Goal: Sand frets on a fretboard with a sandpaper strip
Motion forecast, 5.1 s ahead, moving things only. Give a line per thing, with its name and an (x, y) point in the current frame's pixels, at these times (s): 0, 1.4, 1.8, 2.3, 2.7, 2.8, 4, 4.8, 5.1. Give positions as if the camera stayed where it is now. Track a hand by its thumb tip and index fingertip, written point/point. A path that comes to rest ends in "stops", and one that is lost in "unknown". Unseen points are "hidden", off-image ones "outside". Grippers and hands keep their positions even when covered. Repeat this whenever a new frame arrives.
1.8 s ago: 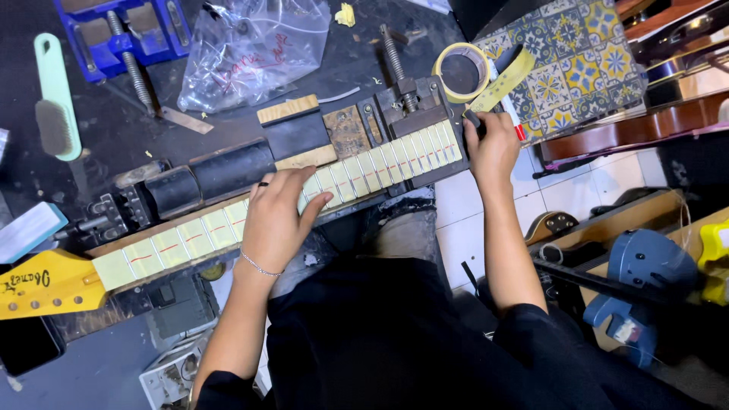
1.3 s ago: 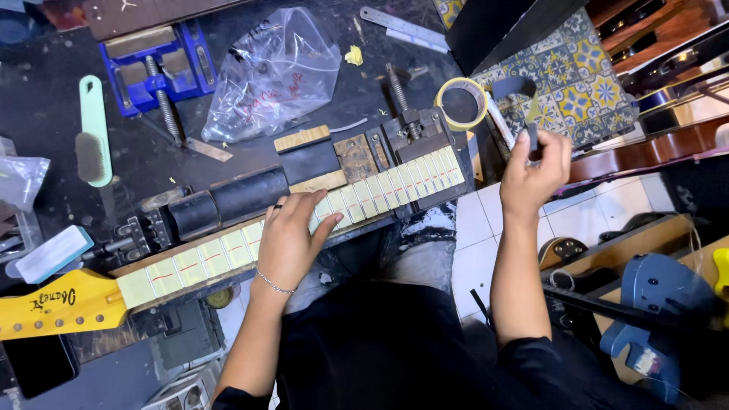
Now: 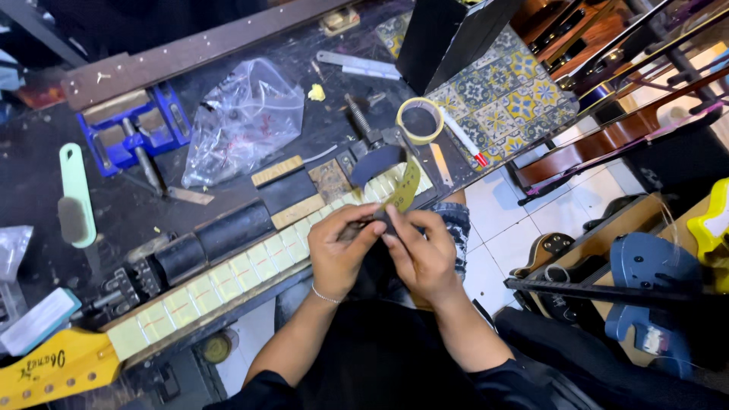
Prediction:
yellow-backed sandpaper strip: (396, 180) (398, 243) (414, 269) (457, 253) (457, 249) (468, 250) (477, 272) (480, 255) (485, 237)
left hand: (383, 222)/(376, 208) (385, 233)/(379, 219) (411, 264)/(403, 245) (424, 272)/(419, 259) (424, 265)/(420, 259) (422, 260)/(422, 252) (418, 266)/(410, 223) (435, 279)/(429, 263) (429, 253)/(426, 240)
right hand: (389, 234)/(391, 211) (379, 249)/(380, 221) (401, 272)/(398, 255) (422, 286)/(428, 255) (423, 272)/(434, 260) (428, 268)/(435, 258) (412, 282)/(419, 256) (439, 278)/(440, 264) (432, 263)/(438, 238)

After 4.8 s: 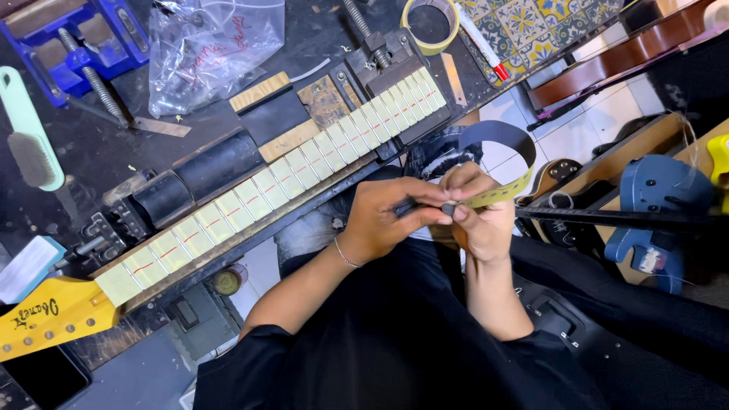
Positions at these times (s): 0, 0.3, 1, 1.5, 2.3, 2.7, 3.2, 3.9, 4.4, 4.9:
yellow-backed sandpaper strip: (508, 182) (515, 159) (491, 163) (510, 148) (500, 83) (494, 76) (502, 73) (474, 76) (495, 75) (491, 73)
left hand: (452, 212)/(445, 193) (445, 182)/(442, 166) (430, 167)/(432, 154) (444, 166)/(439, 149) (394, 94)/(396, 80) (392, 97)/(396, 83) (390, 100)/(394, 90) (387, 99)/(393, 93) (386, 97)/(391, 91) (383, 111)/(389, 95)
right hand: (453, 210)/(454, 194) (445, 193)/(453, 164) (427, 180)/(434, 169) (457, 157)/(453, 158) (449, 96)/(451, 86) (440, 88)/(443, 78) (441, 87)/(449, 82) (441, 93)/(446, 84) (442, 85)/(450, 82) (437, 83)/(444, 81)

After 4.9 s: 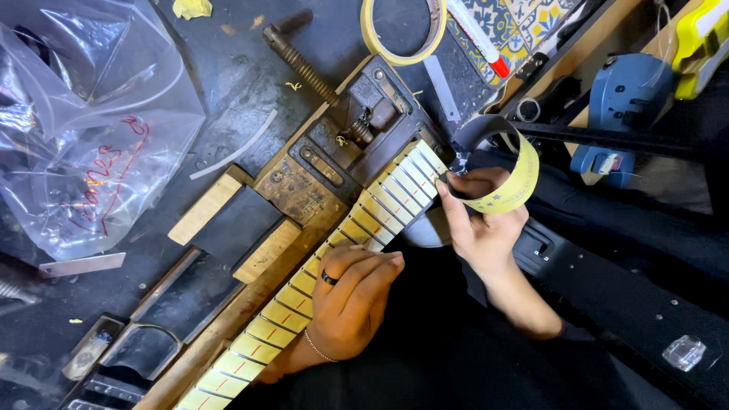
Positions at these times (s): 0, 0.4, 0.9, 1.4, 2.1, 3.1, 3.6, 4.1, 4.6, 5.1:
yellow-backed sandpaper strip: (515, 180) (487, 142) (506, 187) (502, 177) (513, 186) (516, 169) (474, 154) (466, 149) (437, 128) (455, 118)
left hand: (391, 268)/(399, 260) (393, 270)/(401, 260) (395, 272)/(400, 264) (396, 272)/(397, 262) (399, 276)/(401, 267) (398, 282)/(398, 267) (398, 282)/(399, 269) (400, 283)/(401, 269) stops
right hand: (442, 183)/(451, 180) (420, 160)/(425, 159) (445, 189)/(453, 188) (438, 183)/(446, 178) (449, 191)/(456, 188) (436, 185)/(447, 175) (437, 177)/(435, 171) (438, 175)/(439, 178) (428, 164)/(432, 169) (422, 163)/(422, 154)

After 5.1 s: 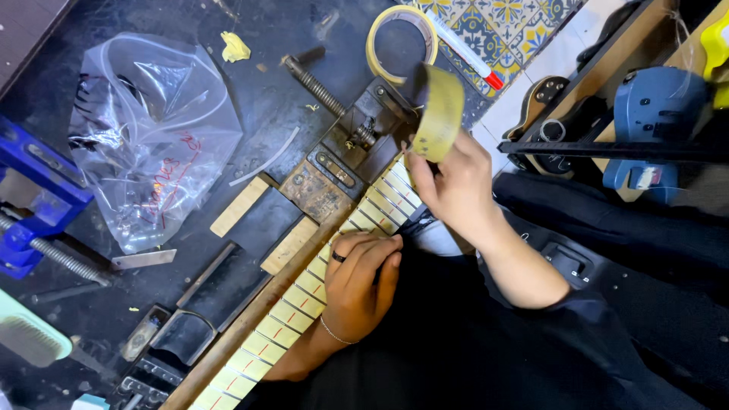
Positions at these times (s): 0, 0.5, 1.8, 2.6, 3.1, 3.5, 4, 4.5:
yellow-backed sandpaper strip: (440, 114) (444, 117) (489, 163) (429, 113) (430, 113) (512, 175) (505, 163) (452, 135)
right hand: (415, 154)/(415, 147) (416, 154)/(416, 145) (442, 181)/(450, 177) (420, 155)/(417, 159) (419, 154)/(422, 163) (451, 188)/(454, 180) (446, 179)/(448, 177) (424, 159)/(426, 155)

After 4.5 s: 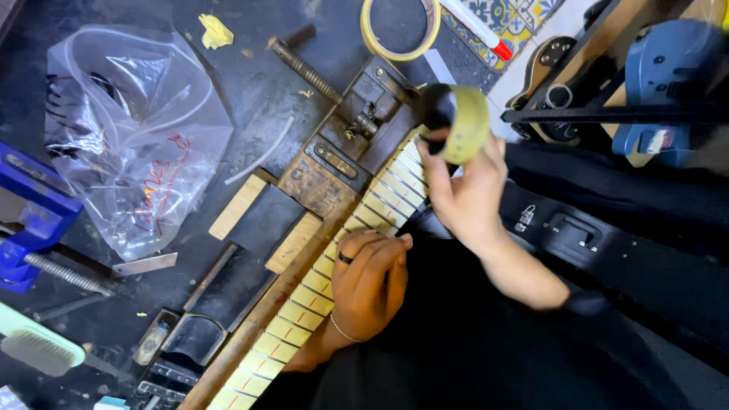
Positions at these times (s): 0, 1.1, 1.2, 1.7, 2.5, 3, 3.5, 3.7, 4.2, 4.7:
yellow-backed sandpaper strip: (462, 123) (474, 114) (506, 147) (518, 152) (478, 115) (478, 122) (478, 124) (518, 154) (516, 152) (497, 143)
right hand: (432, 151)/(434, 147) (424, 148)/(423, 147) (442, 165)/(441, 162) (444, 168)/(449, 162) (424, 142)/(427, 135) (427, 150)/(434, 142) (430, 156)/(436, 149) (450, 167)/(453, 161) (445, 166)/(449, 161) (438, 162)/(444, 155)

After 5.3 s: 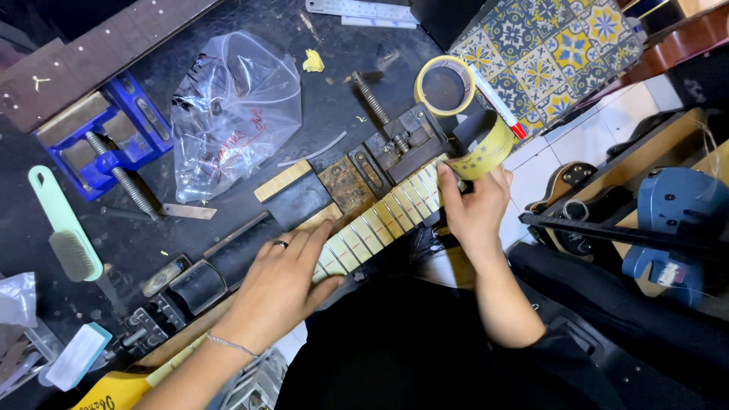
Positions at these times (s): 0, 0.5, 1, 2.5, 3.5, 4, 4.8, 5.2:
yellow-backed sandpaper strip: (485, 150) (475, 132) (474, 139) (479, 143) (507, 186) (506, 190) (494, 181) (501, 186)
left hand: (338, 279)/(328, 219) (334, 271)/(339, 222) (333, 266)/(337, 227) (336, 271)/(337, 225) (336, 263)/(337, 220) (330, 265)/(336, 221) stops
right hand: (447, 172)/(451, 171) (434, 161)/(446, 154) (434, 162)/(445, 156) (440, 162)/(447, 157) (458, 187)/(465, 181) (462, 186)/(467, 183) (451, 175)/(459, 172) (456, 190)/(464, 183)

